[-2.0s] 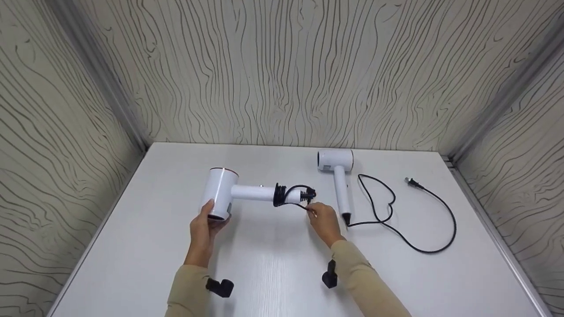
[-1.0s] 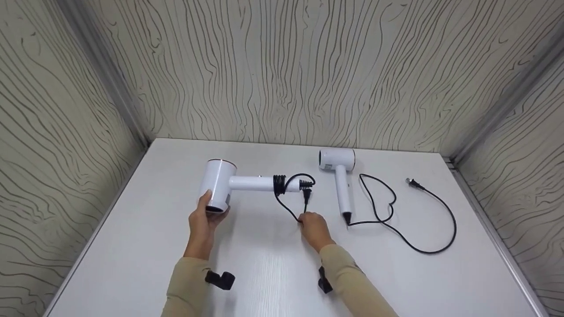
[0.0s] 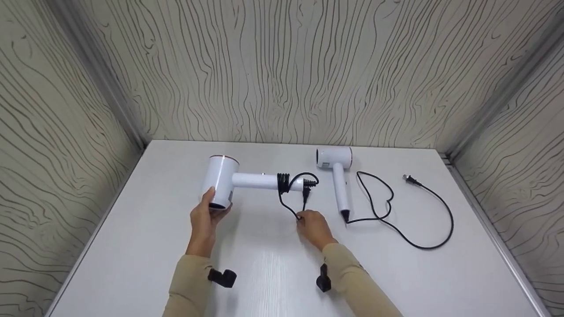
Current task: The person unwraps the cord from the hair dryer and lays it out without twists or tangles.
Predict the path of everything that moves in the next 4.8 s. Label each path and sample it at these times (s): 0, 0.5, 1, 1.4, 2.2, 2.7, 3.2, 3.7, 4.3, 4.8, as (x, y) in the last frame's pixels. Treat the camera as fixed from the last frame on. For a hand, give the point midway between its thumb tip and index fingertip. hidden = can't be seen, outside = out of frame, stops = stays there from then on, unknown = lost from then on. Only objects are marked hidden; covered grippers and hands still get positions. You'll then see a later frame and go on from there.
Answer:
right hand: (305, 226) (295, 214) (289, 213) (295, 210) (310, 198) (314, 195) (320, 195) (320, 204) (315, 214) (307, 222)

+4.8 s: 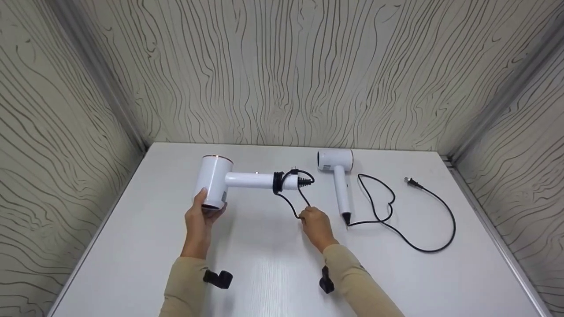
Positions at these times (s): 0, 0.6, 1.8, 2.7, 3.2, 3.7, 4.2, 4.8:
white hair dryer with black cord: (241, 180) (243, 183) (247, 183) (246, 183) (245, 182) (242, 185) (243, 189) (242, 193)
right hand: (308, 225) (308, 227) (310, 220) (298, 218) (299, 222) (303, 218) (310, 212) (318, 204)

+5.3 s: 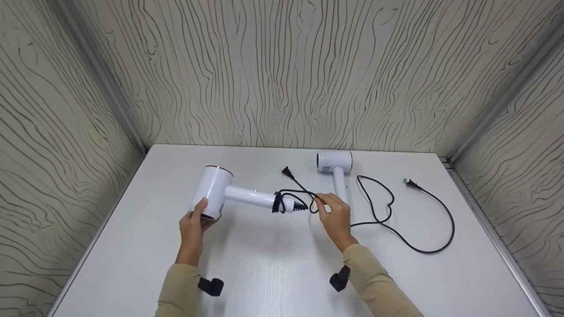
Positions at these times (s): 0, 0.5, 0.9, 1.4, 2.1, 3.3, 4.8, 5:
white hair dryer with black cord: (241, 195) (240, 193) (238, 185) (236, 182) (234, 182) (238, 183) (243, 193) (244, 194)
right hand: (322, 204) (316, 211) (311, 219) (308, 226) (311, 230) (314, 218) (319, 202) (321, 201)

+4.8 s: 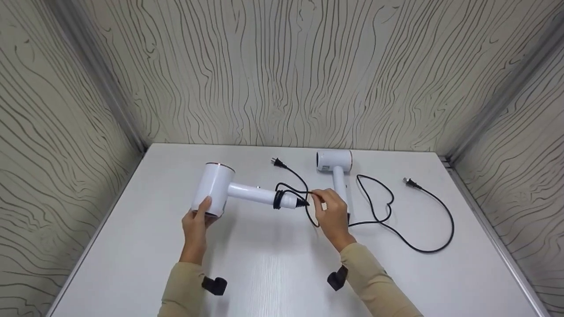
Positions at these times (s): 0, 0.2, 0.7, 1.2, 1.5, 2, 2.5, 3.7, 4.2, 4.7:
white hair dryer with black cord: (242, 192) (243, 193) (238, 191) (235, 186) (232, 182) (231, 181) (232, 181) (235, 181) stops
left hand: (216, 205) (217, 205) (211, 204) (208, 201) (205, 200) (203, 199) (205, 199) (208, 200) stops
right hand: (318, 201) (321, 201) (323, 200) (320, 203) (313, 209) (299, 223) (292, 237) (298, 235) (299, 232) (296, 221)

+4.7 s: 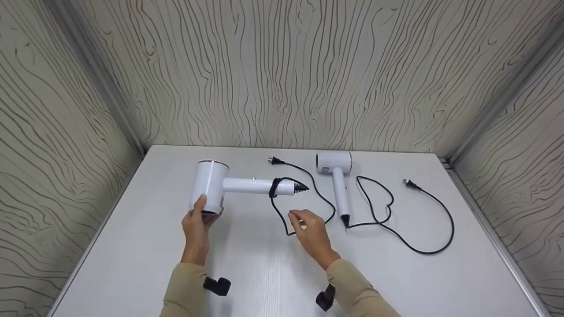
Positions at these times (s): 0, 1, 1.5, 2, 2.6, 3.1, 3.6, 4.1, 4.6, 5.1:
right hand: (296, 222) (287, 230) (289, 231) (290, 230) (295, 223) (306, 212) (313, 205) (316, 202) (315, 202) (307, 211)

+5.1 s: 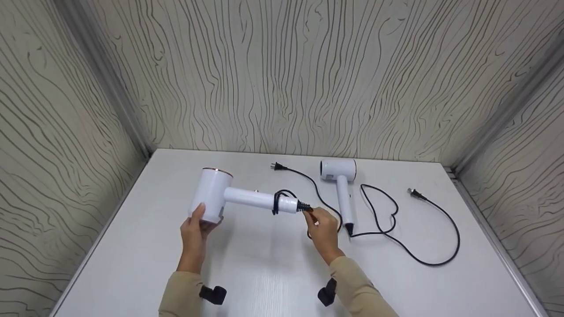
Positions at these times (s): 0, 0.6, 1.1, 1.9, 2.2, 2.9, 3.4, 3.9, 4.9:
white hair dryer with black cord: (240, 196) (238, 188) (238, 183) (234, 173) (233, 173) (234, 175) (235, 176) (237, 176) (240, 179)
left hand: (212, 210) (210, 204) (211, 201) (205, 193) (202, 192) (205, 195) (207, 196) (208, 195) (212, 197)
right hand: (311, 219) (292, 233) (283, 244) (276, 244) (277, 241) (277, 241) (276, 247) (274, 249) (267, 244)

